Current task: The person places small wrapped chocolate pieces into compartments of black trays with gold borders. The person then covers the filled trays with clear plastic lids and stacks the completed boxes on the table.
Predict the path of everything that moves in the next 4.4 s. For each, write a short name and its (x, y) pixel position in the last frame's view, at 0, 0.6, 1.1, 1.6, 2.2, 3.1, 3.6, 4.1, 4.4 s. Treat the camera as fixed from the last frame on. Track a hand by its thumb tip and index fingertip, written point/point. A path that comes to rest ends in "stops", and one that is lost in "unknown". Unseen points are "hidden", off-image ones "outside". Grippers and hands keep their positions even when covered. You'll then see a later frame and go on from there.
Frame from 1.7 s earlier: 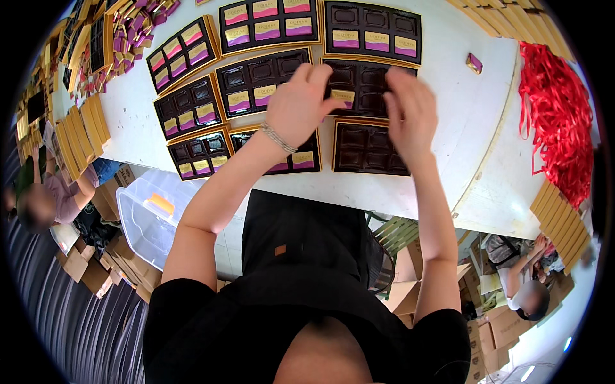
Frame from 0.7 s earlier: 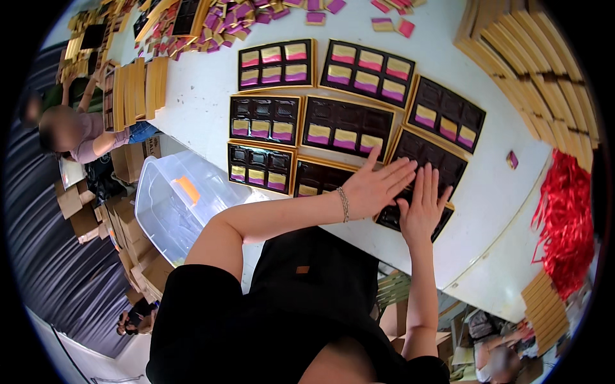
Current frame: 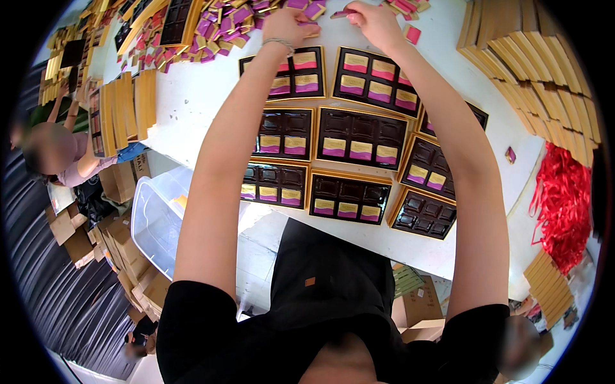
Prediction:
purple and gold wrapped chocolate: (340, 14) (473, 184) (457, 187) (451, 187) (446, 185) (452, 188) stops
purple and gold wrapped chocolate: hidden (429, 187) (404, 218) (404, 220) (409, 214) (400, 222) stops
left hand: (317, 31)/(300, 19) (423, 184)/(425, 177) (399, 216)/(402, 210) (395, 221)/(403, 221) (398, 216)/(417, 206) (320, 28)/(314, 17) (385, 27)/(379, 22) (375, 29)/(377, 14) (441, 217)/(454, 199)
right hand: (349, 19)/(350, 15) (475, 180)/(474, 166) (455, 186)/(461, 178) (452, 189)/(457, 184) (426, 197)/(447, 179) (392, 234)/(403, 216) (390, 239)/(399, 220) (451, 239)/(469, 229) (434, 226)/(448, 208)

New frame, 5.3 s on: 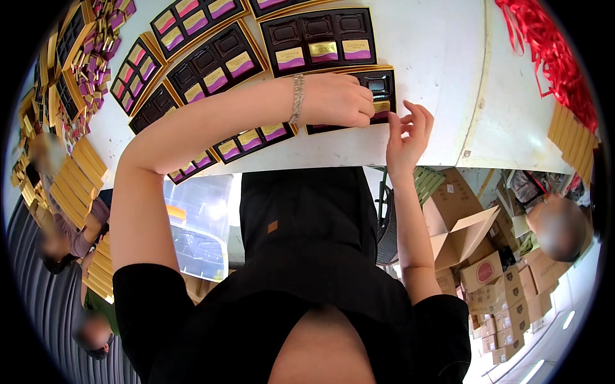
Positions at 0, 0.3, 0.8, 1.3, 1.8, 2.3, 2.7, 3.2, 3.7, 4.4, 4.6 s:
purple and gold wrapped chocolate: hidden (359, 111) (354, 110) (349, 110) (344, 109) stops
left hand: (344, 118)/(361, 119) (333, 141)/(356, 121) (341, 137)/(363, 115) (327, 132)/(335, 80) outside outside (228, 1)/outside (296, 13)/outside outside outside outside
right hand: (391, 115)/(403, 102) (362, 136)/(377, 107) (369, 130)/(378, 104) (375, 83)/(372, 58) outside outside outside (301, 12)/outside outside outside outside

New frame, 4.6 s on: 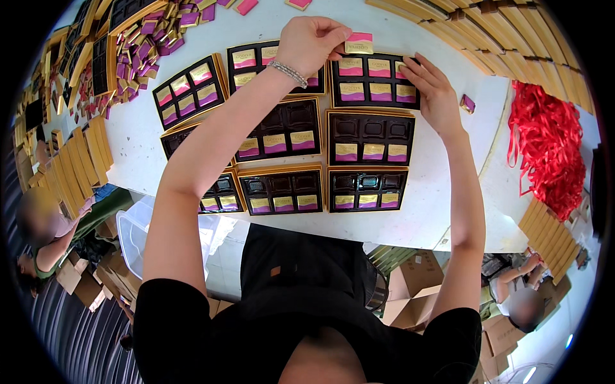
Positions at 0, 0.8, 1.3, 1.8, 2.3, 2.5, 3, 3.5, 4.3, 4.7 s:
pink and gold wrapped chocolate: (358, 43) (347, 138) (344, 138) (377, 124) (367, 123) (368, 123) (371, 125) stops
pink and gold wrapped chocolate: hidden hidden (292, 34) (350, 128) (343, 111) (356, 122) (341, 125) stops
pink and gold wrapped chocolate: hidden hidden hidden hidden hidden hidden hidden (378, 55) (396, 130) (400, 128)
pink and gold wrapped chocolate: hidden hidden hidden hidden hidden hidden hidden (358, 60) (295, 110) (304, 120)
left hand: (348, 30)/(345, 32) outside (288, 30)/(291, 20) (346, 142)/(350, 123) (337, 114)/(340, 99) (341, 113)/(340, 110) (316, 1)/outside (364, 65)/(365, 41) (285, 112)/(294, 93) (303, 105)/(320, 96)
right hand: (420, 85)/(404, 66) (375, 101)/(372, 96) (351, 133)/(349, 116) (384, 125)/(381, 114) (380, 133)/(372, 117) (361, 124)/(361, 110) (353, 132)/(346, 118) (392, 65)/(389, 53) (388, 141)/(391, 123) (350, 119)/(348, 99)

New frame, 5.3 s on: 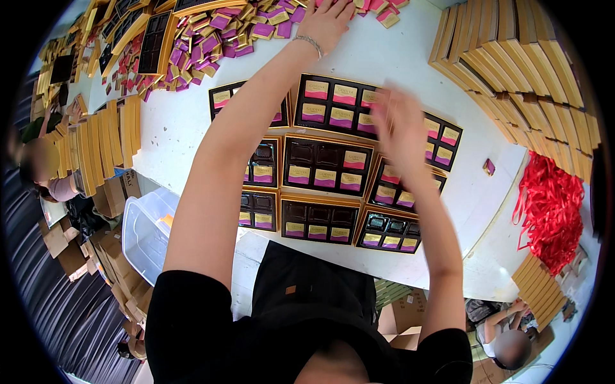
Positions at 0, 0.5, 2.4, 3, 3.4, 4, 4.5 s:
pink and gold wrapped chocolate: hidden (342, 28) (303, 155) stops
pink and gold wrapped chocolate: hidden (382, 47) (329, 159) stops
pink and gold wrapped chocolate: hidden hidden hidden (239, 129) (249, 150) (244, 150) (240, 151)
pink and gold wrapped chocolate: hidden hidden (338, 52) (271, 150) (263, 152) stops
left hand: (341, 17)/(352, 1) (332, 43)/(340, 23) (315, 39)/(307, 35) (234, 127)/(235, 120) (248, 156)/(240, 145) (259, 176)/(255, 146) (309, 51)/(307, 36)
right hand: (372, 114)/(380, 93) (380, 53)/(385, 38) (336, 57)/(343, 44) (282, 146)/(273, 134) (281, 172)/(272, 150) (337, 40)/(342, 20) (339, 58)/(344, 34)

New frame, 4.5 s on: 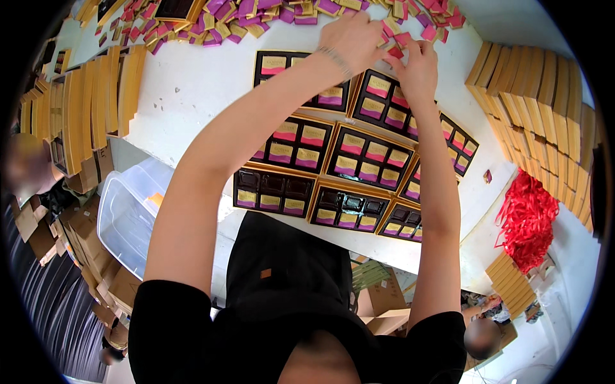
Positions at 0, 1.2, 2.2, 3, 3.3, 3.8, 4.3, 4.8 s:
pink and gold wrapped chocolate: (396, 52) (292, 120) (249, 178) stops
left hand: (372, 43)/(373, 28) (246, 115)/(262, 97) (258, 173)/(239, 156) (275, 200)/(240, 156) (274, 197)/(239, 157) (274, 196)/(239, 157) (273, 197)/(249, 162) (285, 220)/(286, 185)
right hand: (389, 56)/(401, 35) (311, 110)/(304, 101) (392, 55)/(396, 45) (280, 196)/(274, 184) (284, 202)/(277, 181) (293, 217)/(275, 182) (392, 29)/(402, 26) (319, 167)/(321, 161)

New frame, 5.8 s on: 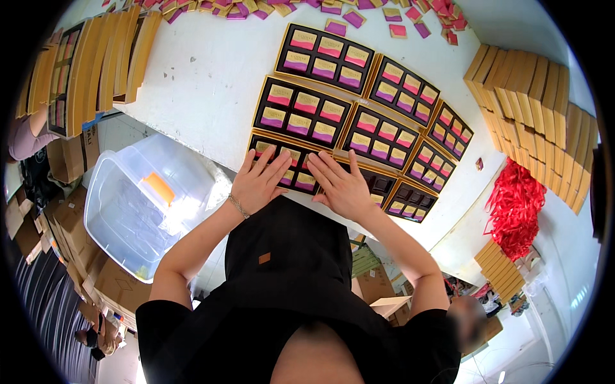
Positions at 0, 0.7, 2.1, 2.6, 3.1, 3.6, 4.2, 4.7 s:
pink and gold wrapped chocolate: (398, 31) (398, 40) (342, 176) stops
pink and gold wrapped chocolate: hidden hidden hidden (396, 36) (368, 179) (362, 179) hidden hidden
pink and gold wrapped chocolate: hidden hidden hidden hidden hidden (397, 178) (381, 181) hidden
left hand: (282, 191)/(290, 159) (282, 194)/(291, 163) (398, 24)/(410, 15) (395, 29)/(400, 21) (364, 178)/(366, 171) (351, 180)/(362, 172) (358, 186)/(369, 173) (364, 210)/(384, 183)
right hand: (316, 194)/(312, 160) (408, 36)/(406, 32) (358, 179)/(371, 153) (432, 30)/(435, 31) (450, 90)/(447, 78) (406, 182)/(401, 176) (388, 180)/(388, 181) (425, 196)/(409, 186)

